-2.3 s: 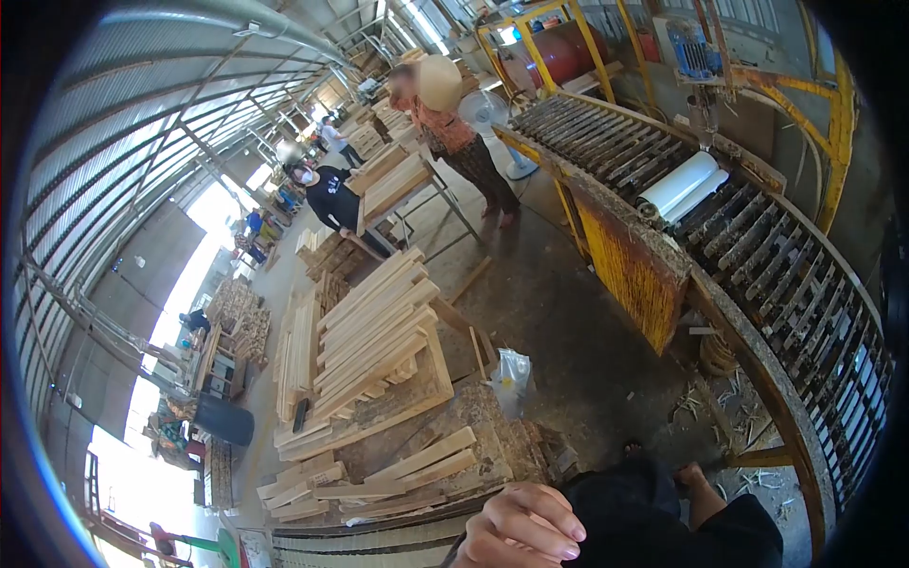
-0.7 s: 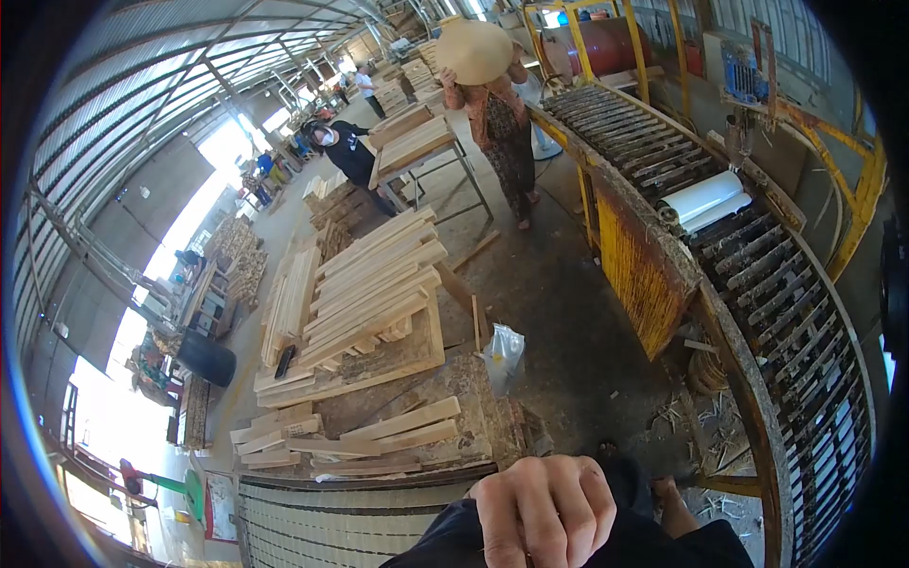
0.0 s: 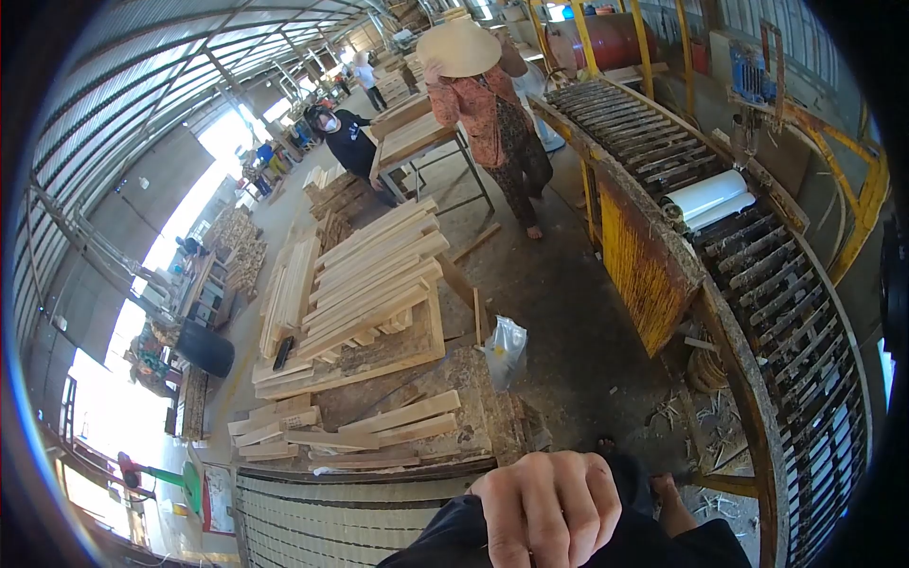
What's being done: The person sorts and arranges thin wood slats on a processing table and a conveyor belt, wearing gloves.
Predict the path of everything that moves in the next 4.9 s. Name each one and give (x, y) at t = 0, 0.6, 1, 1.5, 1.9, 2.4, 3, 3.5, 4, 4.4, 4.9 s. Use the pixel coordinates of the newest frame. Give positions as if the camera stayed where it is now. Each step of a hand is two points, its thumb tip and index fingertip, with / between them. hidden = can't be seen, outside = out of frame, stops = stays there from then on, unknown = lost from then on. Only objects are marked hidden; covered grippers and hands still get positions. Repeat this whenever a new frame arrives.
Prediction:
left hand: outside outside outside outside outside (480, 337)/(498, 336) (544, 343)/(551, 360) outside outside outside outside
right hand: (642, 480)/(645, 477) (645, 480)/(647, 479) (643, 480)/(646, 480) (644, 481)/(645, 476) (642, 481)/(643, 476) (643, 481)/(645, 478) (653, 458)/(656, 456) (630, 416)/(630, 410) (640, 424)/(641, 419) stops

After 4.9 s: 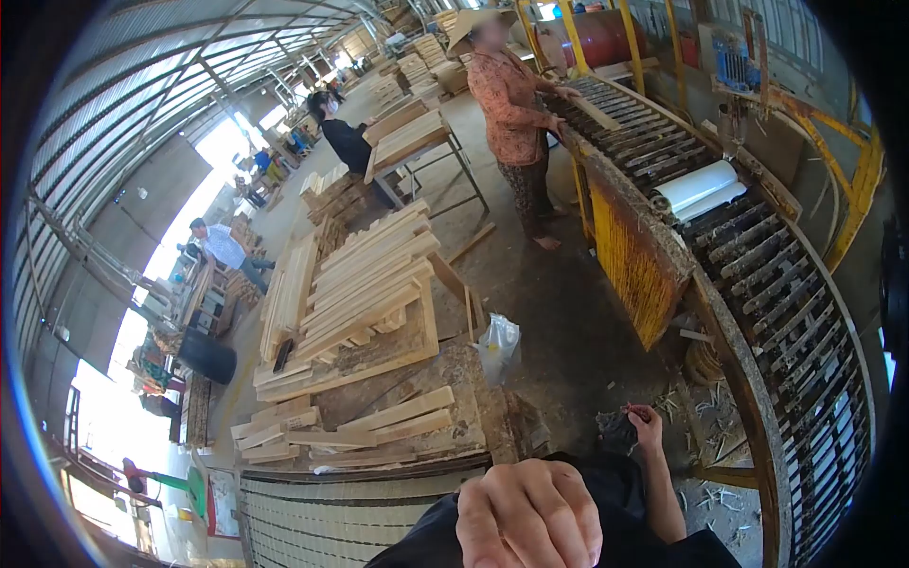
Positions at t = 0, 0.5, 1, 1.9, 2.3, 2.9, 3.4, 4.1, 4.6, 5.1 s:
left hand: outside outside/(495, 558) (608, 386)/(603, 378) (611, 395)/(600, 401) (605, 391)/(603, 391) (629, 420)/(623, 419) (607, 413)/(609, 401) (608, 424)/(610, 420) (589, 377)/(574, 349) (659, 346)/(660, 336)
right hand: (630, 413)/(630, 408) (628, 415)/(629, 410) (614, 407)/(619, 389) (635, 394)/(632, 383) (609, 412)/(615, 395) (622, 387)/(618, 383) (647, 375)/(634, 360) (631, 366)/(602, 353) (684, 328)/(643, 279) (762, 291)/(756, 250)

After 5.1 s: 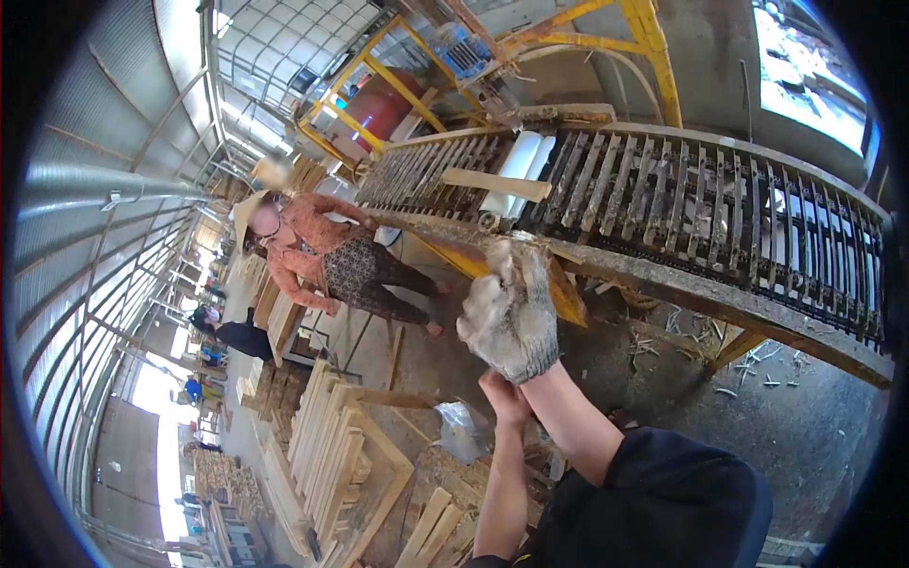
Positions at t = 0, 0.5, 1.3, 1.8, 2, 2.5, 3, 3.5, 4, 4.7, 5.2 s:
left hand: (520, 361)/(520, 351) (541, 388)/(539, 380) (540, 410)/(539, 404) (539, 424)/(517, 401) (548, 425)/(537, 407) (434, 412)/(450, 414) (491, 419)/(499, 410) (499, 433)/(495, 418) (533, 431)/(525, 416) (572, 440)/(564, 426) (550, 414)/(562, 412)
right hand: (545, 259)/(492, 245) (603, 279)/(545, 247) (611, 306)/(575, 284) (520, 339)/(481, 331) (562, 331)/(474, 325) (506, 439)/(485, 393) (554, 421)/(544, 418) (549, 386)/(543, 371) (544, 425)/(543, 412) (592, 397)/(592, 388) (580, 422)/(582, 410)

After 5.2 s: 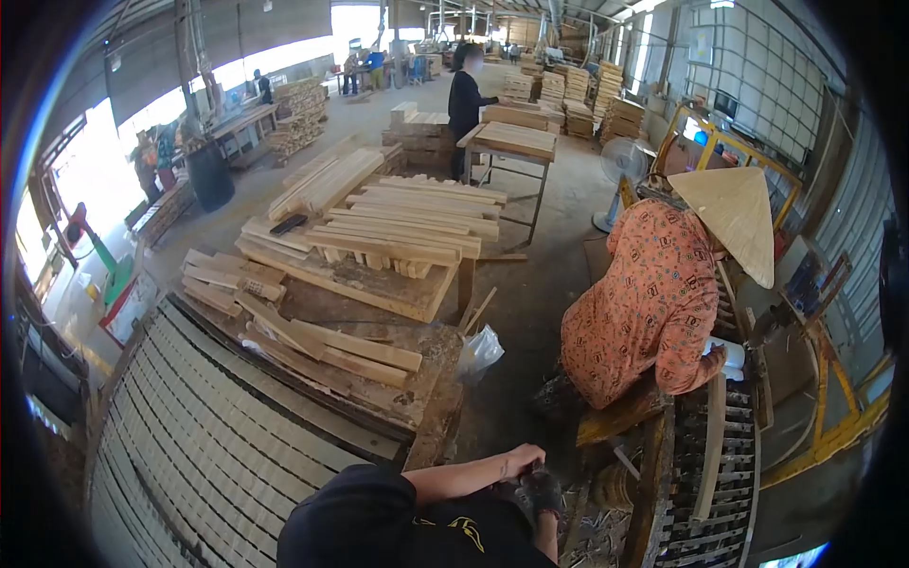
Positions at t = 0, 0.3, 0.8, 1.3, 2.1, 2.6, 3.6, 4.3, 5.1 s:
left hand: (544, 456)/(545, 465) (526, 460)/(521, 460) (514, 444)/(511, 449) (547, 404)/(557, 404) (557, 395)/(569, 387) (592, 391)/(608, 377) (615, 405)/(621, 371) (575, 313)/(600, 291) (526, 338)/(568, 294)
right hand: (533, 481)/(541, 478) (528, 471)/(536, 471) (511, 465)/(519, 465) (522, 450)/(525, 453) (522, 413)/(558, 396) (549, 408)/(587, 395) (568, 401)/(586, 386) (576, 357)/(576, 346) (543, 416)/(551, 398)

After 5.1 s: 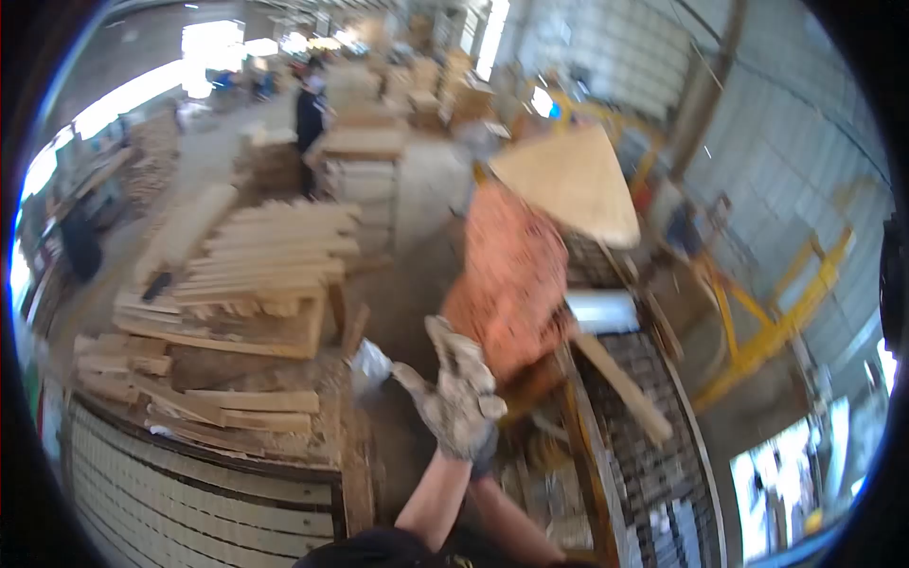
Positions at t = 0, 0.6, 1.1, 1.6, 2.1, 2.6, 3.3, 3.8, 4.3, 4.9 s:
pale wood slat: (625, 383) (625, 383) (638, 393) (630, 400) (657, 501) (665, 478) (383, 416) (261, 511) outside outside
pale wood slat: (618, 389) (618, 389) (618, 389) (618, 389) (620, 396) (622, 401) (367, 445) (241, 528) outside outside
left hand: (405, 376)/(435, 324) (542, 419)/(583, 390) (646, 467)/(637, 458) (653, 444)/(638, 439) (638, 421)/(621, 409) (648, 417)/(644, 403) (385, 471)/(405, 449) (255, 550)/(243, 545) outside outside
right hand: (450, 430)/(451, 410) (560, 498)/(551, 490) (666, 438)/(675, 427) (662, 451)/(663, 440) (656, 535)/(656, 527) (658, 520)/(660, 506) (450, 530)/(448, 504) outside/(312, 561) (301, 545)/(285, 520) (285, 520)/(272, 496)

